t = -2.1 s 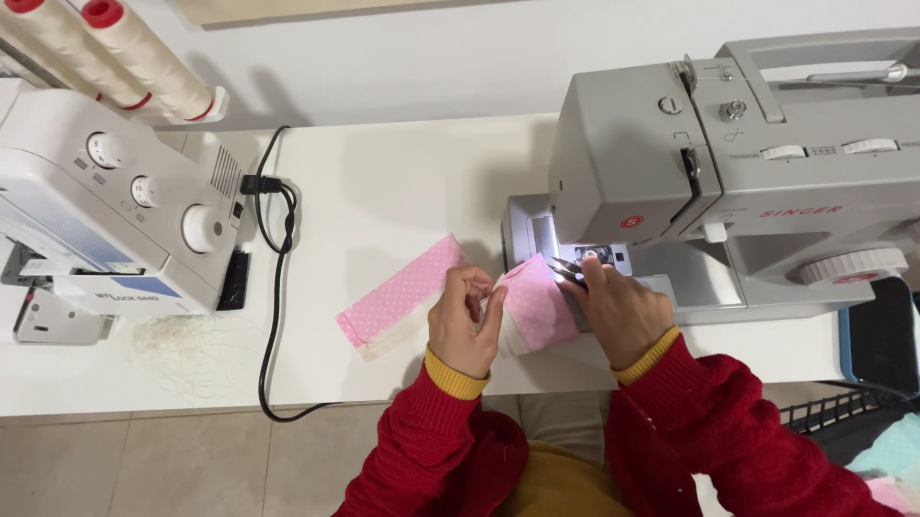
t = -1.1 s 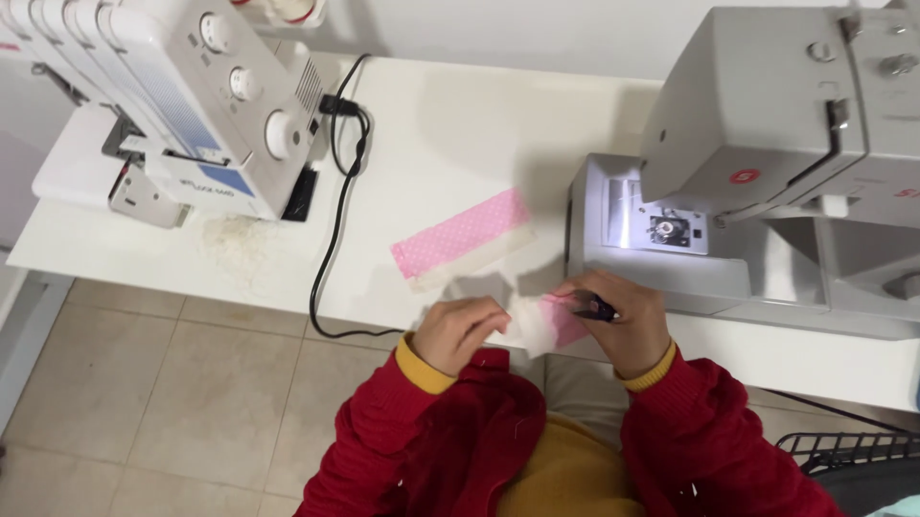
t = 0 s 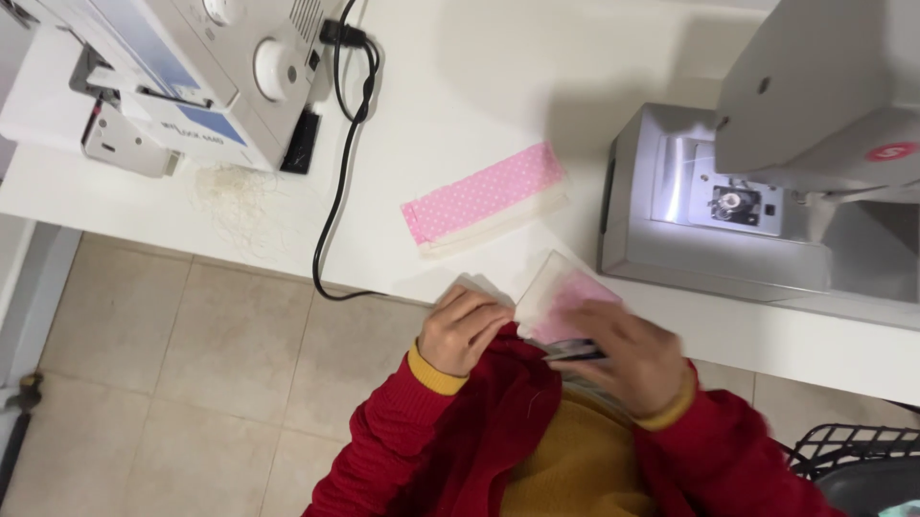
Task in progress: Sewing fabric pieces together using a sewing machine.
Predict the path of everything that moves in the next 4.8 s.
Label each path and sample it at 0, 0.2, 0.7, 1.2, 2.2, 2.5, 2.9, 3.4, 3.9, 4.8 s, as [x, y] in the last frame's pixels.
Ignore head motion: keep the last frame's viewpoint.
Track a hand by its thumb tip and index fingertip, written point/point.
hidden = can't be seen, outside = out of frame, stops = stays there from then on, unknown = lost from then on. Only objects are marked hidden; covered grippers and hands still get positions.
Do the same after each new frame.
folded pink dotted fabric piece with white edge: [563, 302] [556, 308] [556, 295] [550, 304] [624, 337] [682, 269] [690, 263] [675, 257] [669, 244] [683, 235]
black thread snips: [572, 350] [562, 311] [527, 319] [609, 310] [706, 339] [696, 320] stops
left hand: [505, 316]/[505, 308] [500, 318]/[500, 311] [498, 325]/[498, 319] [367, 264]/[368, 256] [622, 322]/[627, 313] [688, 209]/[685, 202] [680, 152]/[678, 151] [592, 108]/[596, 103] [662, 237]/[697, 212] [702, 258]/[730, 205]
right hand: [578, 347]/[573, 312] [557, 332]/[578, 307] [524, 327]/[547, 321] [595, 326]/[620, 314] [735, 362]/[757, 345] [709, 298]/[727, 262] [718, 286]/[741, 242] [701, 277]/[739, 218] [696, 264]/[728, 212] [787, 188]/[806, 158]

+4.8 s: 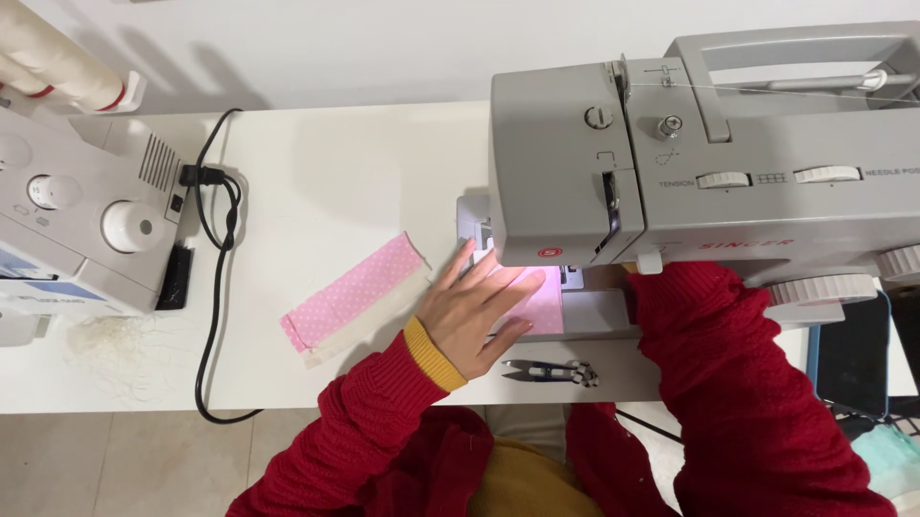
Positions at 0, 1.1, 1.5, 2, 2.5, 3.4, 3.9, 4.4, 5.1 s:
folded pink dotted fabric piece with white edge: [528, 299] [517, 292] [518, 289] [519, 291] [516, 286] [515, 282] [513, 278] [508, 270] [475, 224]
left hand: [528, 323]/[538, 276] [525, 344]/[538, 315] [526, 351]/[549, 317] [528, 352]/[552, 316] [528, 352]/[548, 316] [513, 372]/[529, 311] [504, 364]/[525, 300] [506, 342]/[523, 284] [501, 312]/[515, 265]
right hand: [632, 230]/[638, 203] [575, 356]/[551, 336] [686, 328]/[668, 310] [657, 294]/[631, 277] [660, 305]/[626, 271] [572, 333]/[552, 309] [575, 338]/[553, 302] [570, 326]/[551, 286] [649, 306]/[632, 274]

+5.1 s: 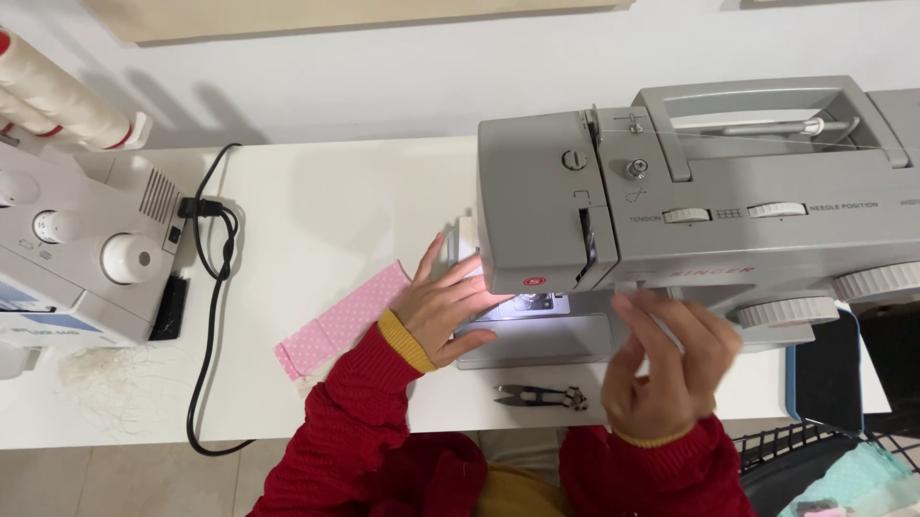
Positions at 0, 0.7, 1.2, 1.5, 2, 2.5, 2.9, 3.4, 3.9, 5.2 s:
folded pink dotted fabric piece with white edge: [471, 251] [475, 248] [471, 249] [474, 244] [472, 239] [506, 331] [500, 334] [463, 386] [461, 388] [420, 388]
black thread snips: [538, 396] [538, 396] [538, 396] [538, 396] [538, 396] [538, 396] [529, 406] [528, 352] [503, 337] [392, 442]
left hand: [498, 338]/[511, 292] [499, 328]/[482, 306] [503, 334]/[492, 304] [506, 331]/[486, 304] [516, 340]/[493, 279] [452, 313]/[434, 307] [457, 317]/[434, 340] [420, 388]/[407, 407] [424, 402]/[412, 408] [371, 444]/[366, 437]
right hand: [641, 332]/[624, 302] [639, 332]/[617, 299] [646, 343]/[624, 315] [629, 315]/[611, 303] [644, 221]/[618, 195] [605, 344]/[605, 319] [538, 423]/[529, 396] [528, 363]/[549, 353] [515, 350]/[532, 337] [397, 447]/[405, 421]

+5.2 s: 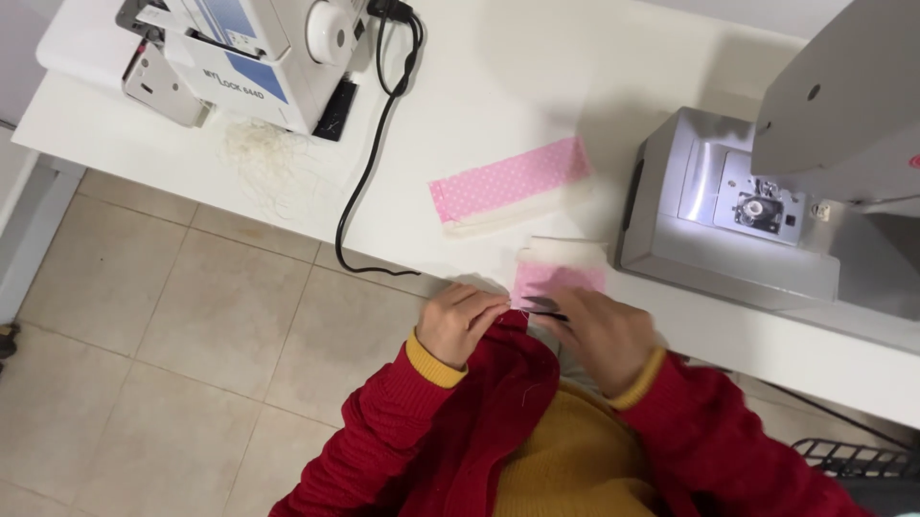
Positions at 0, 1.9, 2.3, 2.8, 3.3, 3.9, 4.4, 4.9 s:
folded pink dotted fabric piece with white edge: [558, 273] hidden hidden outside stops
pink dotted fabric strip with white edge: [510, 187] [528, 185] [595, 231] [599, 333] [679, 338] [689, 392] [682, 380] [678, 375]
black thread snips: [546, 307] hidden [733, 341] [776, 338] stops
left hand: [500, 308]/[498, 300] [470, 237]/[473, 227] [556, 259]/[555, 253] [575, 280]/[579, 266] [667, 343]/[688, 316] [672, 353]/[685, 343] [668, 339]/[667, 331] [654, 332]/[657, 324]

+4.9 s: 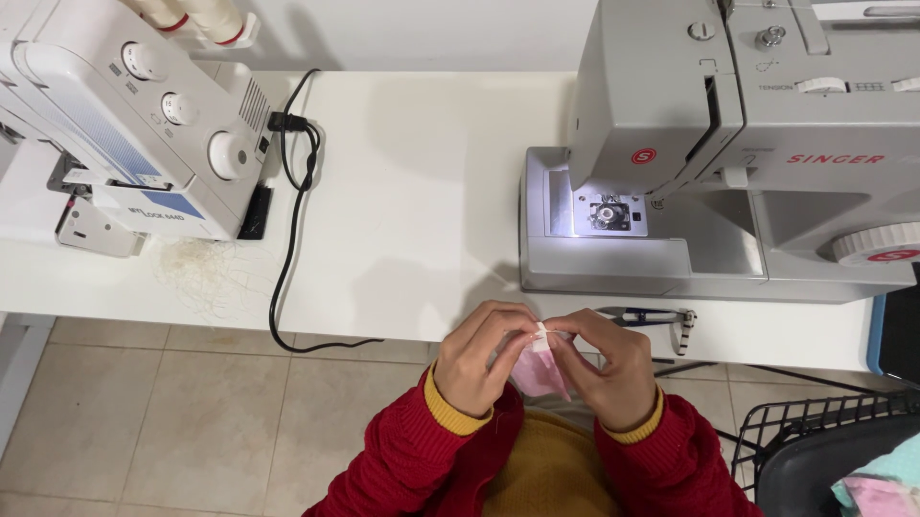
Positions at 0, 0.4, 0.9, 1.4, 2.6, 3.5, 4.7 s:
pink dotted fabric strip with white edge: [540, 363] [556, 343] [546, 347] [551, 340] [595, 301] [584, 257] [601, 253]
left hand: [529, 333]/[526, 325] [520, 335]/[522, 325] [539, 343]/[534, 317] [538, 342]/[537, 320] [574, 297]/[559, 260] [512, 188]/[520, 178] [586, 272]/[597, 229]
right hand: [553, 341]/[550, 324] [550, 348]/[565, 298] [563, 339]/[576, 313] [568, 339]/[567, 316] [643, 268]/[649, 256] [623, 244]/[629, 228] [635, 249]/[633, 226]

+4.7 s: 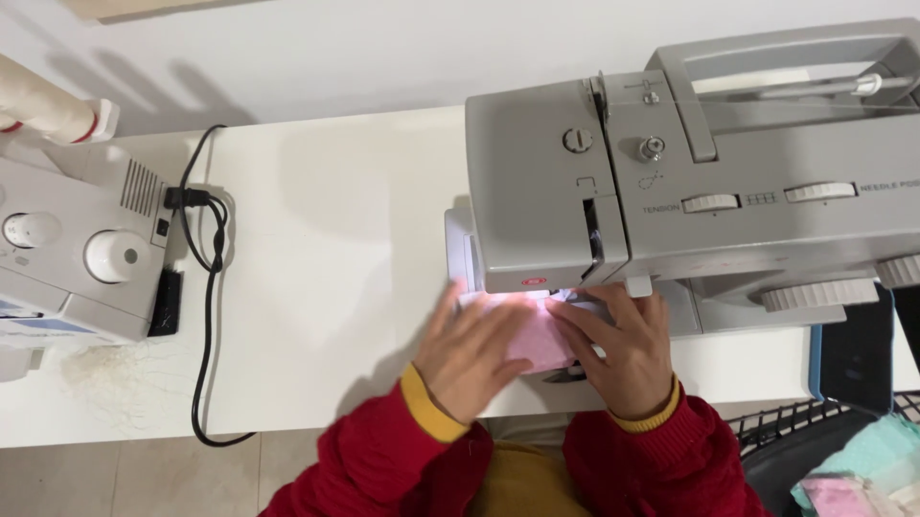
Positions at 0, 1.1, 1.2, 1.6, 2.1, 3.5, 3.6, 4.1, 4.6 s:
pink dotted fabric strip with white edge: [529, 333] [524, 321] [527, 325] [522, 331] [526, 331] [527, 330] [525, 330] [526, 321] [520, 302]
left hand: [516, 354]/[522, 306] [531, 364]/[538, 312] [529, 363]/[534, 307] [516, 329]/[515, 303] [517, 307]/[512, 289] [505, 305]/[515, 289] [504, 314]/[513, 297] [537, 360]/[541, 310] [537, 337]/[529, 296]
right hand: [564, 323]/[558, 302] [558, 318]/[556, 296] [557, 318]/[555, 296] [553, 312]/[573, 287] [548, 304]/[568, 294] [556, 300]/[570, 277] [557, 299]/[567, 272] [596, 314]/[581, 298] [584, 303]/[569, 289]

